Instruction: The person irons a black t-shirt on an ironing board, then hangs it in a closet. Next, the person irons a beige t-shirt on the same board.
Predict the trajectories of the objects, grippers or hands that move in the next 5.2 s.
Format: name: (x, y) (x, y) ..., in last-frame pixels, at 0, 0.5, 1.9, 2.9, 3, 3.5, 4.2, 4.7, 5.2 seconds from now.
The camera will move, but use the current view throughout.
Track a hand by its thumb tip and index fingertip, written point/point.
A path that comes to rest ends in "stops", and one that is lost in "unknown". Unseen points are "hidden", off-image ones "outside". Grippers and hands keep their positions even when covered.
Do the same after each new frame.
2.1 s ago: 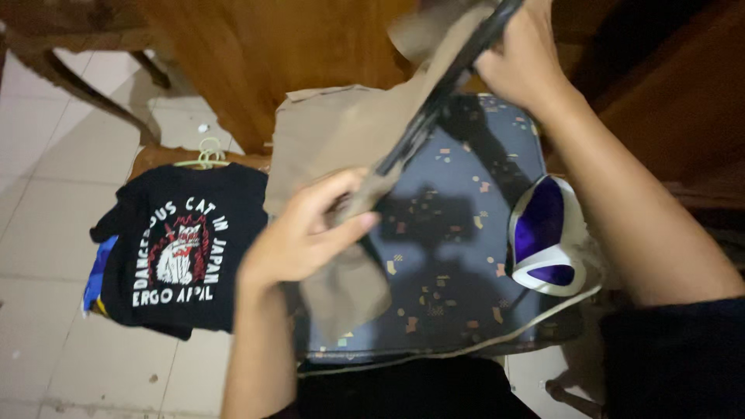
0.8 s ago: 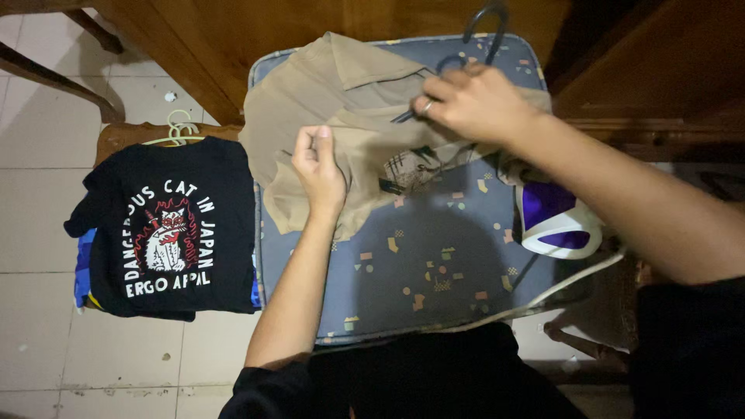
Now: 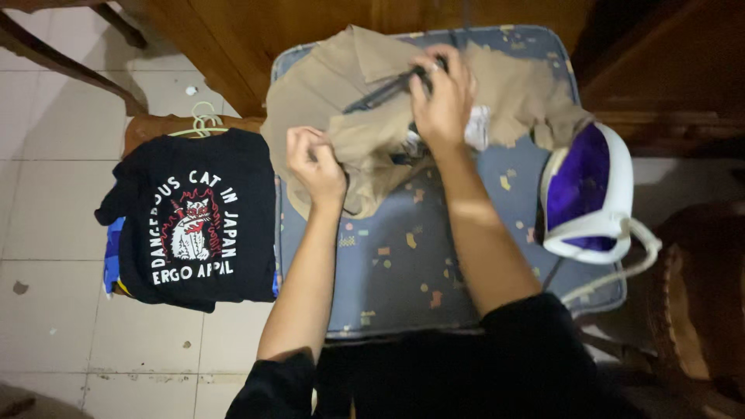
beige printed t-shirt: (378, 122) (374, 126) (391, 130) (391, 130) (391, 130) (391, 130) (391, 130) (391, 130) (359, 131)
black plastic hanger: (425, 79) (429, 96) (336, 109) (259, 135) (233, 149) (174, 201) (167, 234) (189, 227) (189, 227)
left hand: (320, 139)/(323, 144) (372, 140)/(350, 123) (282, 136)/(260, 124) (272, 171)/(193, 131) (255, 186)/(175, 155) (214, 226)/(149, 229) (202, 231)/(168, 233) (287, 169)/(280, 162) (336, 148)/(321, 136)
right hand: (413, 83)/(413, 67) (418, 101)/(417, 85) (378, 137)/(404, 77) (294, 157)/(274, 97) (263, 172)/(231, 116) (215, 243)/(182, 205) (205, 238)/(185, 207) (263, 132)/(257, 109) (440, 115)/(436, 95)

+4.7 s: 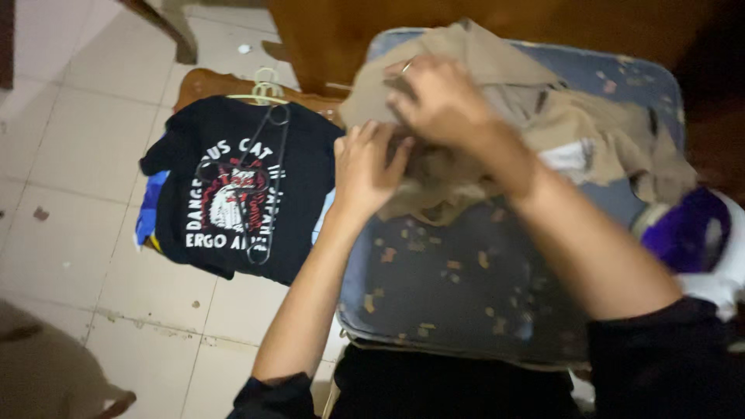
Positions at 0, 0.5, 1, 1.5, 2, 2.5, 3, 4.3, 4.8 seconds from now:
beige printed t-shirt: (501, 128) (458, 123) (468, 118) (504, 71) (580, 51) (635, 19) outside outside (443, 160)
left hand: (407, 145)/(398, 136) (465, 133)/(451, 118) (471, 92)/(467, 84) outside outside outside outside outside (383, 9)/outside
right hand: (392, 100)/(390, 75) (565, 123)/(560, 102) (550, 107)/(552, 96) outside outside outside outside outside (552, 7)/outside

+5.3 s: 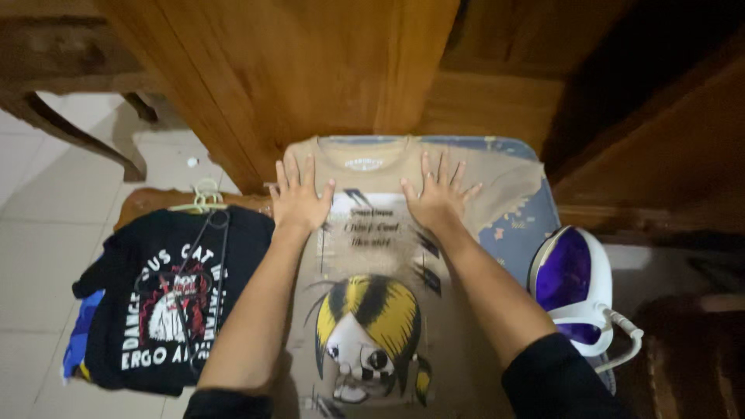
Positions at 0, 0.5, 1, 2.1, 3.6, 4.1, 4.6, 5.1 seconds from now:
purple and white iron: (573, 291) (573, 291) (573, 291) (573, 291) (473, 243) (469, 236) stops
left hand: (330, 184)/(306, 155) (332, 185)/(308, 162) (320, 314)/(293, 285) (300, 318)/(291, 312) (445, 213)/(441, 195) (510, 409)/(504, 368) (507, 385)/(508, 347) (415, 228)/(414, 219)
right hand: (402, 184)/(425, 154) (402, 184)/(421, 158) (407, 295)/(419, 254) (585, 349)/(583, 334) (480, 284)/(488, 233) (543, 388)/(537, 377) (537, 393)/(522, 370) (509, 208)/(514, 188)

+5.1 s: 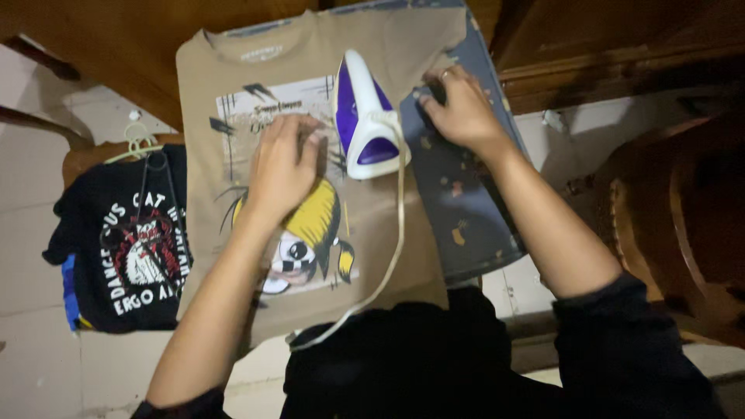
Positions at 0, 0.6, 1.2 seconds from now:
blue patterned ironing board: (355, 157) (359, 164) (359, 175)
left hand: (311, 137)/(309, 127) (251, 99)/(234, 81) (217, 127)/(192, 138)
right hand: (423, 96)/(427, 71) (461, 75)/(487, 45) (463, 93)/(498, 65)

